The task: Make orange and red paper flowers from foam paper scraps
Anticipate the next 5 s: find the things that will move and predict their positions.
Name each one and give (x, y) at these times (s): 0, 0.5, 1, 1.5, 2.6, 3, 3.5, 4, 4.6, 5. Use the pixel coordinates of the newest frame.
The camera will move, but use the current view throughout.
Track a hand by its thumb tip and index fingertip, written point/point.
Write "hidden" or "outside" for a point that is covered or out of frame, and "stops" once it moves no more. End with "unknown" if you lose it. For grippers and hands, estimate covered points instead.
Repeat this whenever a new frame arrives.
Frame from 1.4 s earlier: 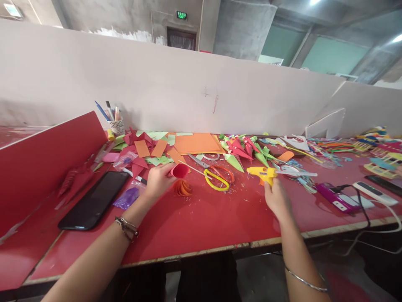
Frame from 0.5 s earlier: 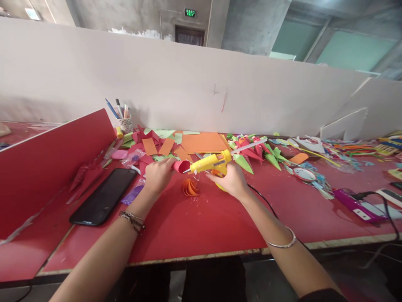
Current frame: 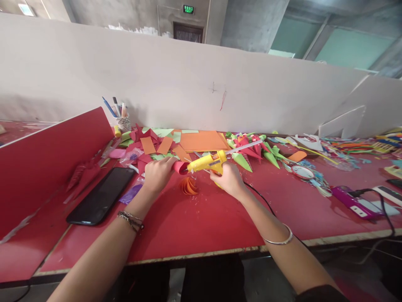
left hand: (174, 166)/(174, 164) (175, 166)/(174, 164) (176, 166)/(173, 166) (182, 171)/(176, 172) (185, 172)/(175, 174) (187, 175)/(177, 175) (183, 171)/(175, 172) (174, 166)/(171, 166) (177, 166)/(172, 167) (180, 168)/(178, 167)
right hand: (212, 171)/(216, 173) (215, 168)/(216, 165) (218, 166)/(218, 161) (219, 166)/(220, 162) (216, 165)/(218, 159) (214, 167)/(219, 163) (217, 166)/(219, 165) (215, 165)/(218, 165) (217, 167)/(215, 161) (216, 166)/(219, 163)

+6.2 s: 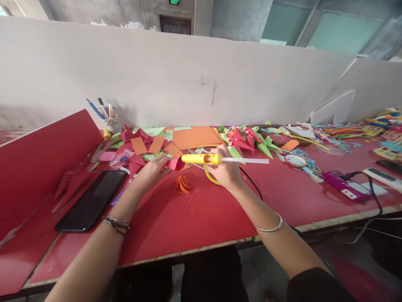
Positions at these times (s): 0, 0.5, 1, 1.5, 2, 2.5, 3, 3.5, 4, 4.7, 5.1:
left hand: (170, 169)/(173, 165) (167, 172)/(166, 169) (166, 170)/(165, 168) (174, 168)/(166, 165) (172, 172)/(168, 168) (173, 171)/(167, 173) (173, 171)/(167, 173) (171, 168)/(167, 169) (168, 165)/(165, 163) (162, 161)/(163, 155) (162, 162)/(164, 155)

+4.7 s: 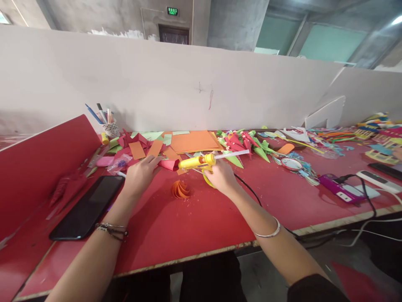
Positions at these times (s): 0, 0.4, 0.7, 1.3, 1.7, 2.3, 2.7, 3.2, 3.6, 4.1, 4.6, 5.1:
yellow hot glue gun: (200, 161) (200, 161) (201, 160) (203, 162) (200, 164) (201, 161) (203, 159) (217, 149) (236, 152) (239, 156) stops
left hand: (161, 165)/(162, 160) (160, 166)/(163, 160) (164, 170)/(166, 163) (168, 175)/(165, 178) (172, 176)/(170, 179) (170, 174)/(165, 177) (166, 169)/(163, 171) (167, 168)/(160, 173) (168, 170)/(161, 174) (167, 171)/(161, 174) (166, 171)/(161, 174) (164, 169)/(159, 172)
right hand: (208, 167)/(204, 158) (207, 167)/(204, 158) (207, 165)/(205, 159) (205, 165)/(207, 159) (205, 166)/(205, 163) (207, 164)/(206, 163) (210, 163)/(208, 159) (219, 156)/(221, 150) (235, 160)/(236, 159) (236, 163)/(235, 160) (244, 170)/(248, 163) (201, 184)/(200, 173)

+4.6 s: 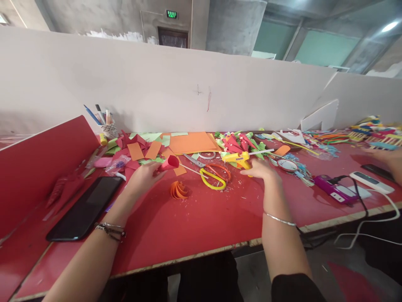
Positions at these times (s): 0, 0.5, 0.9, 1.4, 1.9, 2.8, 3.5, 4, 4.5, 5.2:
red paper cone: (170, 163) (166, 162) (165, 161) (168, 162) (171, 166) (180, 173) stops
orange paper swirl: (179, 190) (179, 190) (177, 191) (181, 187) (190, 176) (193, 166) (190, 171) stops
left hand: (164, 172)/(159, 175) (162, 170)/(157, 173) (163, 170)/(157, 174) (164, 172)/(158, 175) (168, 174)/(162, 178) (173, 181)/(170, 184) (176, 182)/(173, 181) (176, 184)/(173, 183) stops
right hand: (241, 171)/(245, 164) (198, 185)/(197, 174) (173, 205)/(170, 185) (180, 193)/(180, 183) (188, 176)/(189, 172) (196, 165)/(198, 161) (193, 169)/(190, 167) (190, 172)/(194, 167) (192, 170)/(191, 167) (190, 174)/(188, 171)

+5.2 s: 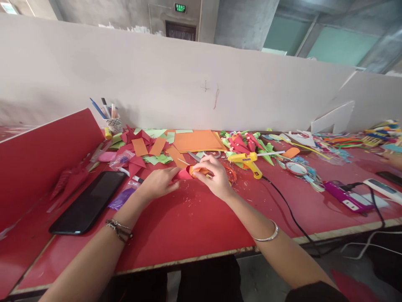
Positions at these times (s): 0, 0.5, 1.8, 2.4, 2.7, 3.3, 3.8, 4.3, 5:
red paper cone: (183, 174) (183, 176) (184, 175) (179, 176) (179, 180) (183, 181) (189, 175) (194, 172) (194, 173)
orange paper swirl: (197, 171) (195, 175) (194, 173) (184, 173) (183, 178) (187, 178) (191, 172) stops
left hand: (177, 181)/(177, 180) (176, 181)/(179, 177) (179, 181)/(178, 181) (179, 180)/(180, 179) (188, 185)/(190, 185) (189, 185)/(192, 181) (187, 181)/(187, 171) (184, 177)/(190, 174) (182, 174)/(189, 176)
right hand: (196, 173)/(193, 170) (193, 178)/(188, 174) (193, 175)/(189, 167) (188, 184)/(189, 160) (184, 189)/(181, 168) (187, 185)/(184, 175) (195, 176)/(189, 165) (193, 176)/(189, 166) (192, 179)/(188, 171)

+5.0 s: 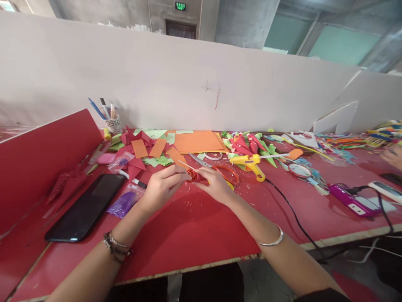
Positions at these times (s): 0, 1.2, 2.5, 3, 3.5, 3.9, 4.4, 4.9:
red paper cone: (196, 177) (189, 190) (182, 185) (180, 184) (181, 185) (183, 185) (184, 187) (184, 189)
orange paper swirl: (192, 174) (189, 185) (189, 181) (188, 181) (189, 182) (190, 183) (190, 185) (191, 187)
left hand: (184, 178)/(191, 180) (200, 196)/(202, 173) (196, 192)/(191, 184) (194, 193)/(190, 186) (193, 194)/(190, 186) (183, 190)/(184, 182) stops
right hand: (194, 183)/(189, 174) (189, 194)/(183, 182) (196, 180)/(191, 178) (195, 181)/(191, 181) (195, 181)/(191, 179) (193, 181)/(190, 179) (192, 182)/(190, 183) (191, 185)/(191, 185)

